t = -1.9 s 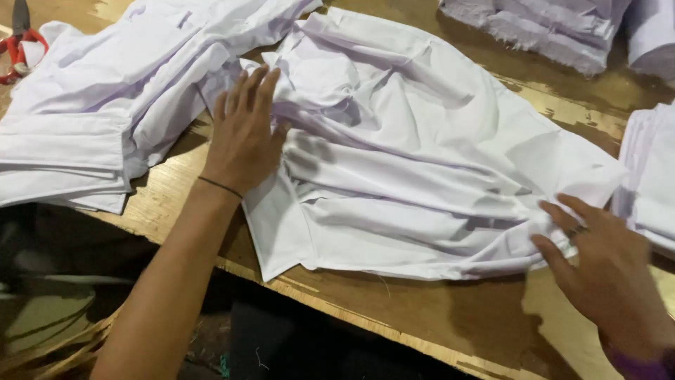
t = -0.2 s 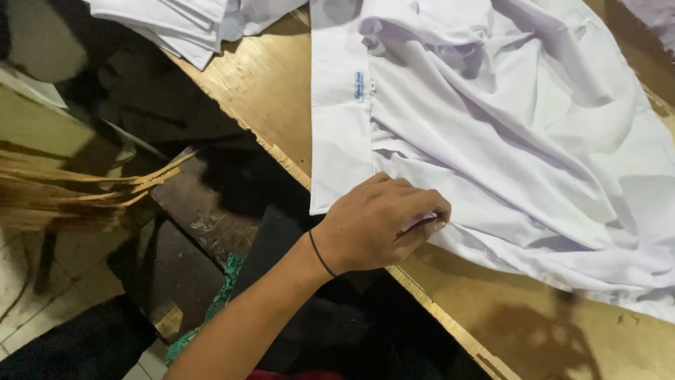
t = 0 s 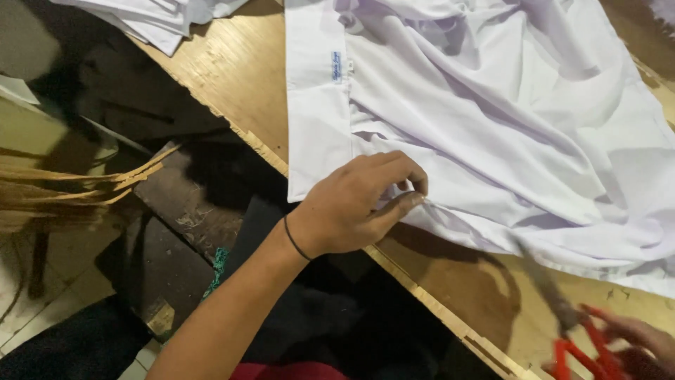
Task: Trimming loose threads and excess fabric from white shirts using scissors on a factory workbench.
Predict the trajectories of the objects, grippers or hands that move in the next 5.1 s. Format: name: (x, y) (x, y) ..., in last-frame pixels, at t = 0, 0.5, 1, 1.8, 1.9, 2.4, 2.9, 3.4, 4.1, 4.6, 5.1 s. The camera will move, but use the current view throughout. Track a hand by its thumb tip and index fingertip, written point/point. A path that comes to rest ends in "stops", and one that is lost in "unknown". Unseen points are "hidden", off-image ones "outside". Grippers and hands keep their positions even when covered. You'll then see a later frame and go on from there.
white button-up shirt: (485, 121) (491, 122) (483, 132) (477, 130) (477, 129) (469, 125) (453, 127) (449, 122) (447, 115) (443, 114) (437, 117)
red-handled scissors: (567, 319) (484, 257) (476, 256) (473, 258) (473, 258) (518, 249) (517, 244) (629, 198) (662, 201) stops
left hand: (421, 200)/(421, 196) (422, 196)/(420, 194) (418, 200)/(424, 201) (426, 208)/(424, 212) (425, 210)/(424, 214) (243, 131)/(247, 133) (311, 195)/(336, 187) (300, 154)/(309, 129) (281, 209)/(286, 159) (266, 171)/(267, 163) (267, 165)/(263, 158)
right hand: (578, 265)/(584, 287) (506, 308)/(510, 248) (495, 290)/(502, 259) (496, 301)/(503, 259) (492, 300)/(502, 259) (517, 278)/(539, 247) (510, 268)/(538, 241) (613, 231)/(663, 196) (607, 289)/(641, 248) (650, 290)/(673, 254) (616, 227)/(608, 252)

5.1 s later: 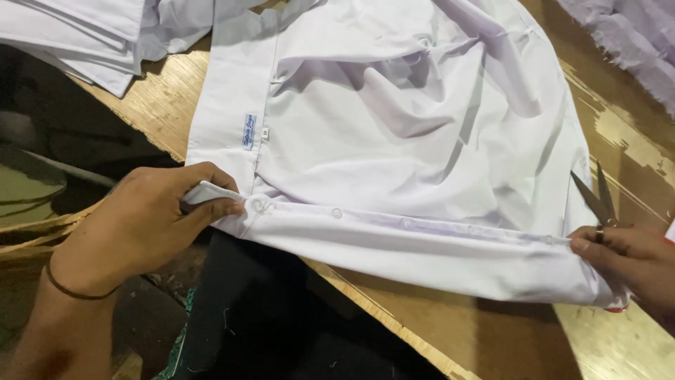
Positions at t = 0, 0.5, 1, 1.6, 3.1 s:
white button-up shirt: (406, 148) (419, 141) (410, 135) (440, 141) (432, 143)
red-handled scissors: (605, 214) (605, 214) (605, 214) (612, 227) (529, 272)
left hand: (235, 209)/(231, 200) (235, 203)/(239, 162) (198, 188)/(198, 147) (462, 317)/(486, 270) (490, 191)/(492, 193)
right hand: (575, 242)/(570, 265) (545, 192)/(549, 195) (564, 221)/(573, 203) (598, 255)/(637, 230) (533, 313)/(547, 281)

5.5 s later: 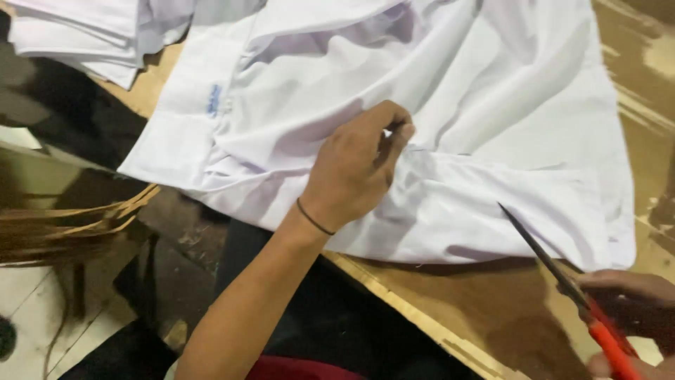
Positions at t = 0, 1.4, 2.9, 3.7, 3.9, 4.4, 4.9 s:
white button-up shirt: (406, 106) (389, 111) (392, 107) (380, 111) (380, 111) (383, 106) (375, 111)
red-handled scissors: hidden (507, 234) (483, 204) (544, 183) (549, 189) (438, 206) (425, 214)
left hand: (410, 127)/(406, 141) (418, 146)/(421, 149) (412, 133)/(416, 138) (349, 317)/(339, 309) (322, 313)/(337, 284) (331, 164)/(328, 161) (319, 160)/(320, 158)

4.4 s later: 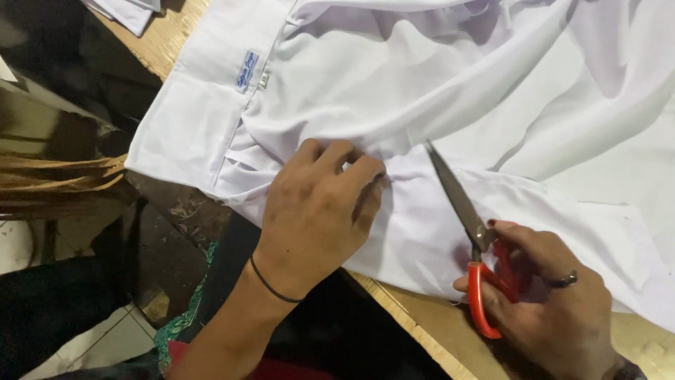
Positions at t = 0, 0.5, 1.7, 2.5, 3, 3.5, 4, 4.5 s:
red-handled scissors: (480, 236) (460, 239) (461, 237) (457, 238) (451, 241) (449, 248) stops
left hand: (377, 179)/(375, 174) (366, 173)/(368, 172) (364, 174)/(369, 173) (357, 178)/(363, 178) (354, 175)/(358, 178) (359, 195)/(376, 168) (358, 187)/(377, 178) (353, 179)/(368, 180)
right hand: (463, 279)/(500, 228) (465, 286)/(480, 230) (467, 285)/(482, 230) (460, 286)/(478, 229) (456, 285)/(474, 236) (457, 282)/(476, 240) (459, 282)/(478, 233) (464, 283)/(482, 235)

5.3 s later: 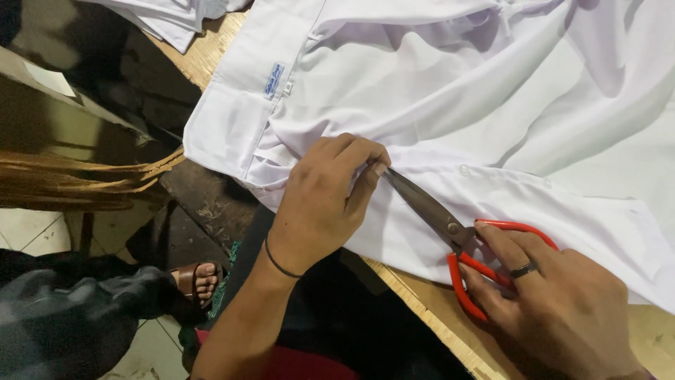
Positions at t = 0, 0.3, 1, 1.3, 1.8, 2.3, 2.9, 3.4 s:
white button-up shirt: (459, 121) (462, 117) (459, 121) (459, 120) (463, 116) (469, 119) (469, 119) (479, 112)
red-handled scissors: (456, 230) (454, 229) (450, 230) (447, 225) (444, 227) (478, 214) (478, 212) (414, 253)
left hand: (372, 166)/(384, 167) (372, 167)/(385, 167) (372, 165)/(388, 167) (367, 169)/(389, 167) (369, 164)/(384, 163) (314, 297)/(312, 269) (280, 251)/(292, 226) (298, 191)/(296, 188)
right hand: (469, 258)/(487, 225) (469, 258)/(484, 224) (466, 261)/(482, 221) (466, 258)/(479, 217) (463, 258)/(473, 216) (487, 253)/(506, 210) (488, 253)/(507, 208) (442, 300)/(426, 281)

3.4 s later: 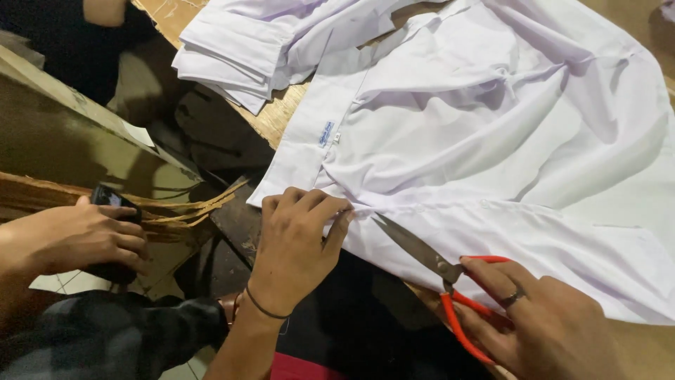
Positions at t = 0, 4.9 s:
white button-up shirt: (490, 153) (503, 148)
left hand: (347, 215)/(346, 213) (382, 119)/(389, 112)

